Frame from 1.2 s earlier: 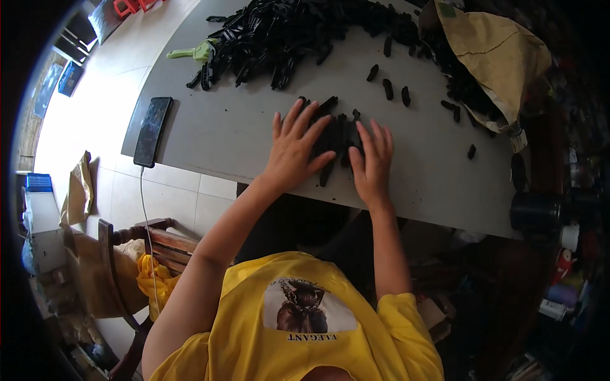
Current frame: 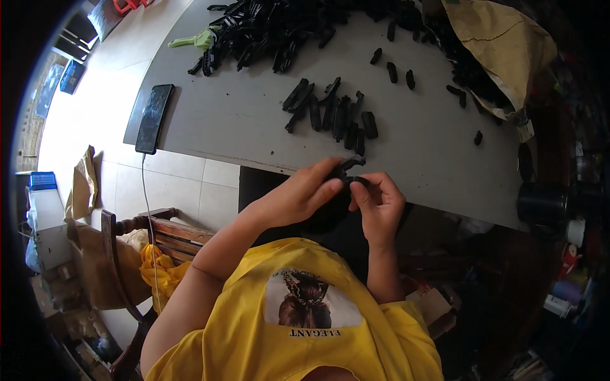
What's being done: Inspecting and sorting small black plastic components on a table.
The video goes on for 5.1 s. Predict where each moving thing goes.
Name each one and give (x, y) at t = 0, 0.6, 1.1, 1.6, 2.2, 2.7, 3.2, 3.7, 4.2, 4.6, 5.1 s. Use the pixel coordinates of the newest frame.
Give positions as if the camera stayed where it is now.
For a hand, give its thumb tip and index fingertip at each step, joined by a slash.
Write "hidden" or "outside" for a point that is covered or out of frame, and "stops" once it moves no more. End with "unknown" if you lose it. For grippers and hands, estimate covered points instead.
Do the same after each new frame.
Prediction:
curved black plastic lever: (349, 165) (345, 184) (350, 190) (348, 198) hidden hidden hidden hidden hidden hidden hidden
oblong black plastic piece: (358, 182) (352, 193) (352, 202) (353, 203) hidden hidden hidden hidden hidden hidden hidden
curved black plastic lever: (295, 119) (295, 119) (295, 119) (295, 119) (278, 123) (344, 162) (346, 175) (349, 181) (344, 188) (344, 187) (348, 206)
oblong black plastic piece: (360, 142) (360, 142) (360, 142) (360, 142) (379, 152) (363, 176) (358, 193) (372, 200) (355, 199) (353, 202) (357, 212)
left hand: (340, 183)/(344, 162) (342, 203)/(348, 175) (340, 211)/(349, 190) (341, 212)/(351, 187) (276, 121)/(274, 112) (344, 190)/(344, 159) (341, 205)/(355, 177) (356, 206)/(350, 182) (347, 214)/(356, 192) (344, 214)/(351, 189) (348, 227)/(357, 201)
right hand: (352, 184)/(356, 182) (352, 196)/(359, 185) (351, 207)/(363, 199) (361, 194)/(365, 181) (378, 157)/(380, 148) (354, 171)/(360, 165) (343, 194)/(361, 158) (358, 193)/(373, 191) (354, 197)/(372, 161) (350, 207)/(371, 170) (362, 213)/(371, 192)

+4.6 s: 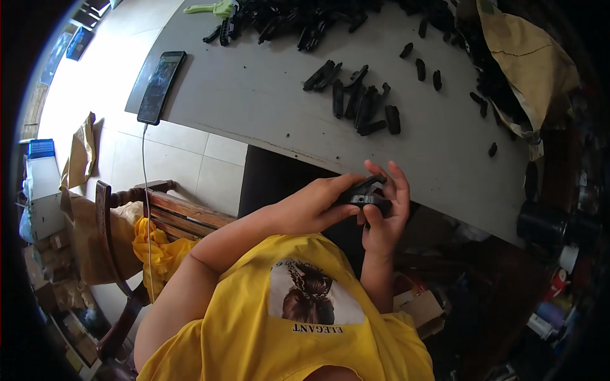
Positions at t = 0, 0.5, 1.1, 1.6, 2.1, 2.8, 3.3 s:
curved black plastic lever: (365, 186) (366, 205) (368, 193) hidden hidden hidden hidden
curved black plastic lever: (338, 99) (338, 99) (338, 99) (336, 111) (364, 149) (347, 187) (356, 198)
oblong black plastic piece: (374, 128) (374, 128) (374, 128) (374, 137) (387, 172) (362, 190) (373, 202)
left hand: (357, 211)/(367, 185) (359, 224)/(371, 198) (345, 202)/(360, 184) (329, 114)/(339, 104) (365, 166)/(355, 144) (344, 203)/(340, 190) (177, 103)/(170, 108)
right hand: (365, 205)/(389, 168) (377, 213)/(387, 191) (378, 188)/(381, 176) (377, 140)/(377, 130) (380, 161)/(385, 158) (350, 187)/(362, 178) (364, 193)/(371, 192)

